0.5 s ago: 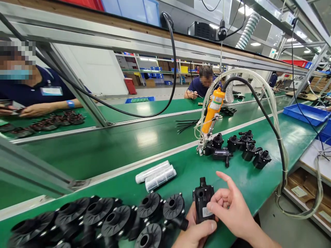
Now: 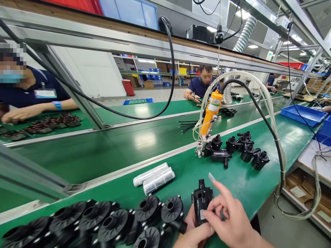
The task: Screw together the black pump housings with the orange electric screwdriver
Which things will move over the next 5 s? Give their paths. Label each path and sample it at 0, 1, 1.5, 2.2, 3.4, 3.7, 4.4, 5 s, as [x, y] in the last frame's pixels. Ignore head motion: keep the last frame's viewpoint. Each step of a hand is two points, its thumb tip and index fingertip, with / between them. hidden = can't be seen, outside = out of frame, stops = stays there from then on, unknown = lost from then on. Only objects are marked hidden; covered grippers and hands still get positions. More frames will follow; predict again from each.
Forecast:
curled sheet of silver labels: [154, 178] [154, 178] [154, 178] [154, 178] [154, 178] [154, 178] [150, 173] [150, 178]
black pump housing: [202, 203] [187, 198] stops
black pump housing: [220, 156] [220, 156] [224, 183] [217, 212] [220, 213] [200, 216] stops
right hand: [206, 212]/[210, 182] [221, 171]/[223, 147] [228, 176]/[223, 153] [225, 205]/[228, 214] [218, 226]/[215, 198] [214, 199]/[202, 183] [163, 169]/[160, 160] [161, 163]/[163, 168]

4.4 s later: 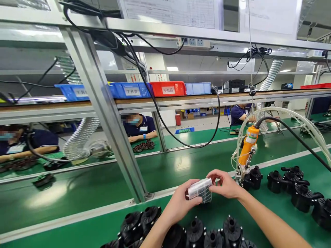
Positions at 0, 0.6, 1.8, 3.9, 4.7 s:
curled sheet of silver labels: [200, 191] [201, 196] [203, 193] [203, 200] [203, 200]
black pump housing: [276, 181] [276, 181] [276, 181] outside outside
left hand: [202, 201]/[201, 183] [198, 186]/[200, 188] [198, 185]/[198, 189] outside/[257, 234] outside/[267, 247]
right hand: [209, 190]/[207, 181] [208, 184]/[209, 188] [209, 181]/[210, 166] [293, 232]/[306, 210] outside/[299, 223]

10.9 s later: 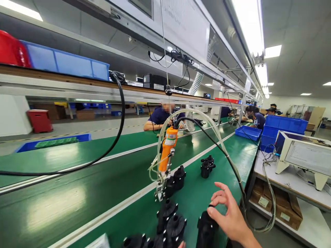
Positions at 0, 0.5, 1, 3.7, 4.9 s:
curled sheet of silver labels: [99, 242] [99, 242] [99, 242] [169, 242] hidden
black pump housing: [207, 227] outside outside outside outside
right hand: [209, 209]/[211, 192] outside outside [186, 230]/[179, 212] unknown

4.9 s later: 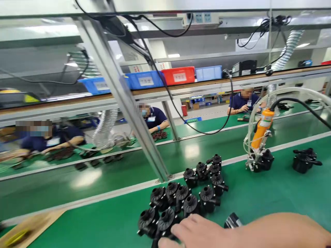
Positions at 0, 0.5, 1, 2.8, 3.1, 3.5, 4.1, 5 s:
curled sheet of silver labels: hidden hidden hidden [212, 202] [226, 184] [228, 188] stops
cluster of black pump housings: [174, 209] [181, 206] [186, 201] hidden hidden hidden hidden hidden
right hand: outside/[162, 246] [217, 247]/[205, 222] [214, 228]/[218, 176] [221, 219]/[216, 184] [236, 184]/[232, 175] [232, 184]/[229, 179] [231, 179]/[231, 180] [233, 177]/[233, 177]

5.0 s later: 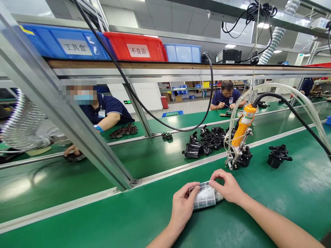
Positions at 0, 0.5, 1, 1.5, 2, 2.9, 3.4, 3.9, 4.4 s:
curled sheet of silver labels: [205, 195] [205, 195] [207, 195] [207, 195] [208, 196] [206, 196] [203, 186] stops
black pump housing: [245, 156] [245, 156] [245, 156] [245, 156] [245, 156] [245, 156] [245, 156] [267, 180] [253, 211]
left hand: [199, 186]/[200, 186] [200, 185]/[200, 190] [202, 187]/[201, 193] [201, 188]/[202, 194] [204, 192]/[206, 194] [199, 187]/[198, 196] [191, 181]/[192, 181] [250, 231]/[238, 189] [260, 237]/[252, 196]
right hand: [211, 181]/[210, 182] [211, 184]/[208, 184] [211, 184]/[209, 172] [212, 185]/[215, 166] [208, 191]/[212, 168] [211, 191]/[212, 171] [245, 148]/[252, 136] [272, 164]/[288, 146] [272, 189]/[285, 171]

